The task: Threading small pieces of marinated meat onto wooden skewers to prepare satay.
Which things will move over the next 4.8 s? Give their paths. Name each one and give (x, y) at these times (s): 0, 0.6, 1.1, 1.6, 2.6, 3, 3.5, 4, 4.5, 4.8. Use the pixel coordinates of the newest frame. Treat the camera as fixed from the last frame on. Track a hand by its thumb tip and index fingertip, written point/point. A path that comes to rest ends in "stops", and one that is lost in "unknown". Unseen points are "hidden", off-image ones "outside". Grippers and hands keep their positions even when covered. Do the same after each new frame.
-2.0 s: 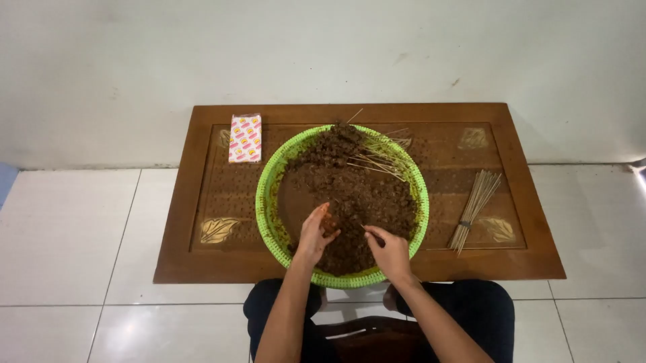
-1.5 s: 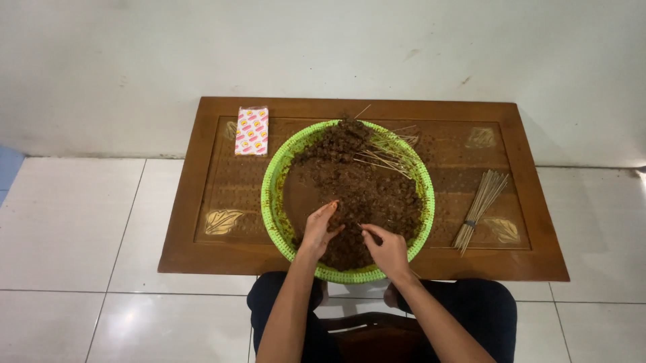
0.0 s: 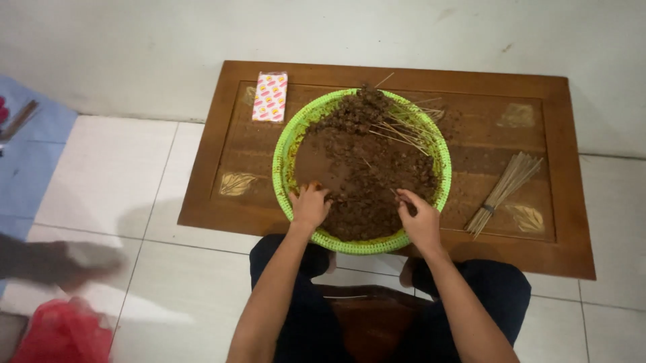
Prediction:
wooden skewer with meat: (381, 176) (412, 166) (410, 163) (415, 157) (404, 173) (404, 168) (408, 161) (393, 174) (377, 187) (371, 186)
left hand: (330, 202)/(328, 193) (332, 202)/(330, 193) (335, 192)/(331, 188) (329, 193)/(327, 185) (311, 196)/(312, 191) (302, 198)/(301, 192) (309, 198)/(303, 194) (341, 179)/(344, 174) (341, 171)/(341, 165) (341, 170)/(341, 166)
right hand: (402, 203)/(398, 190) (430, 194)/(426, 179) (428, 194)/(424, 178) (432, 186)/(427, 169) (430, 206)/(423, 185) (431, 200)/(423, 178) (431, 195)/(424, 174) (415, 205)/(409, 185) (400, 208)/(398, 196) (396, 208)/(392, 200)

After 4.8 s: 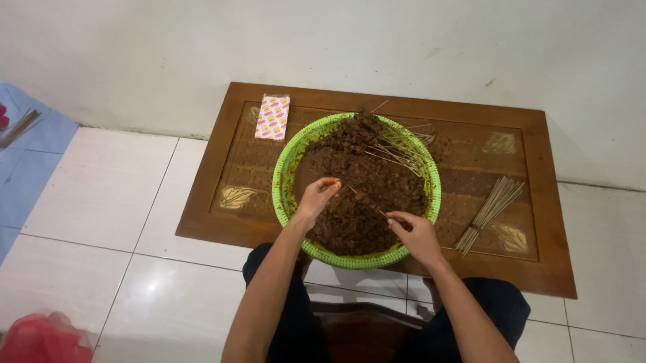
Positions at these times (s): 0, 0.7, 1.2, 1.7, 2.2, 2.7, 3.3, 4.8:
right hand: (391, 221)/(387, 214) (388, 222)/(383, 215) (387, 222)/(383, 215) (386, 222)/(382, 216) (388, 219)/(382, 214) (384, 218)/(380, 212) (385, 219)/(380, 215) (379, 217)/(373, 212)

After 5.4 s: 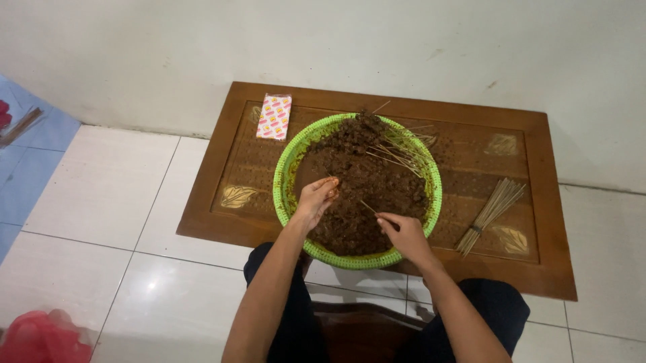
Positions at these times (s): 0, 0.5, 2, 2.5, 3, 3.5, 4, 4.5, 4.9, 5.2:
wooden skewer with meat: (357, 199) (363, 193) (375, 188) (374, 188) (374, 188) (373, 189) (373, 190) (372, 190) (374, 189) (406, 173)
left hand: (337, 182)/(337, 180) (338, 180)/(337, 175) (323, 218)/(327, 215) (321, 217)/(325, 214) (332, 220)/(333, 210) (361, 214)/(367, 196) (359, 213)/(363, 188) (359, 212)/(357, 181) (352, 203)/(351, 172) (356, 218)/(361, 206)
right hand: (381, 221)/(377, 215) (383, 215)/(382, 208) (397, 206)/(395, 201) (396, 206)/(394, 202) (396, 206)/(394, 202) (394, 207)/(393, 202) (394, 208)/(392, 203) (394, 208)/(392, 203) (395, 207)/(393, 203) (419, 195)/(419, 189)

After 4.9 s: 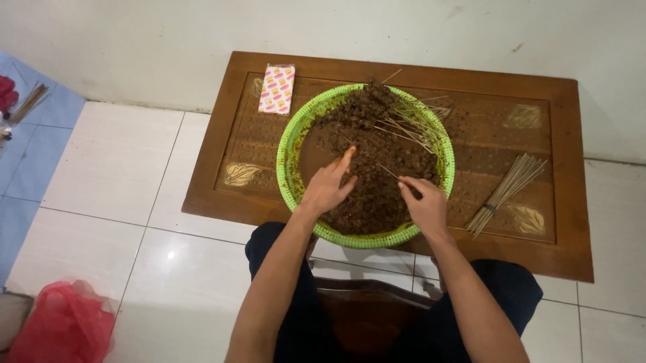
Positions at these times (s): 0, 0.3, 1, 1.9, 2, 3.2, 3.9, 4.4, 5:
wooden skewer with meat: (378, 163) (413, 146) (447, 133) (446, 131) (451, 132) (365, 169) stops
left hand: (355, 179)/(354, 146) (360, 194)/(366, 181) (409, 181)/(411, 165) (391, 171)/(391, 162) (391, 173)/(391, 160) (328, 155)/(326, 149) (324, 148)/(323, 146) stops
right hand: (401, 183)/(399, 178) (426, 170)/(426, 163) (455, 162)/(456, 155) (454, 160)/(452, 153) (453, 161)/(454, 153) (391, 188)/(389, 183) (389, 193)/(386, 187) (389, 189)/(386, 184) (390, 187)/(387, 183)

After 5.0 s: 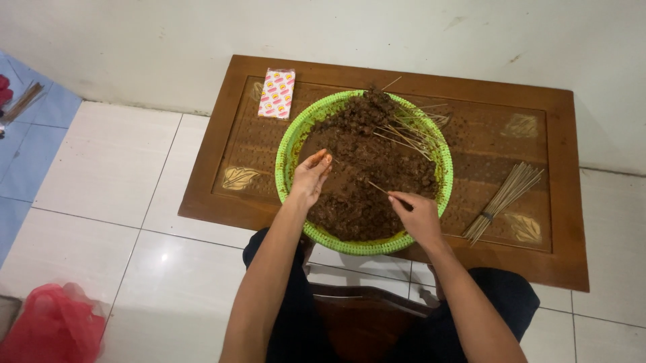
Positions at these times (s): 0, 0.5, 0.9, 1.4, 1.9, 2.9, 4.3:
left hand: (331, 157)/(326, 151) (337, 158)/(328, 149) (337, 159)/(329, 150) (337, 156)/(330, 148) (325, 153)/(329, 150) (332, 155)/(332, 152) (362, 176)/(359, 173)

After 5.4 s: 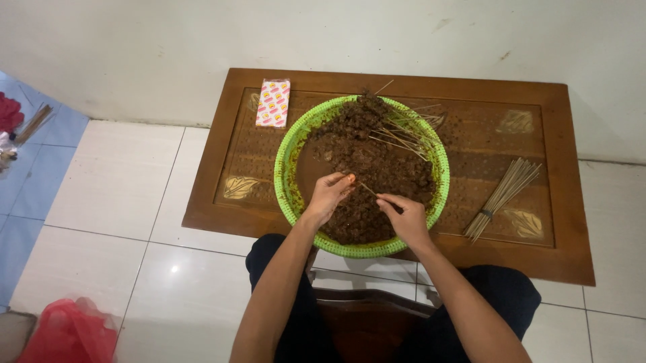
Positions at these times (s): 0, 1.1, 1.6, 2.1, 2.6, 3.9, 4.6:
left hand: (352, 177)/(352, 176) (346, 175)/(345, 172) (348, 176)/(347, 173) (349, 176)/(349, 174) (349, 177)/(349, 175) (343, 172)/(341, 171) (337, 168)/(337, 168)

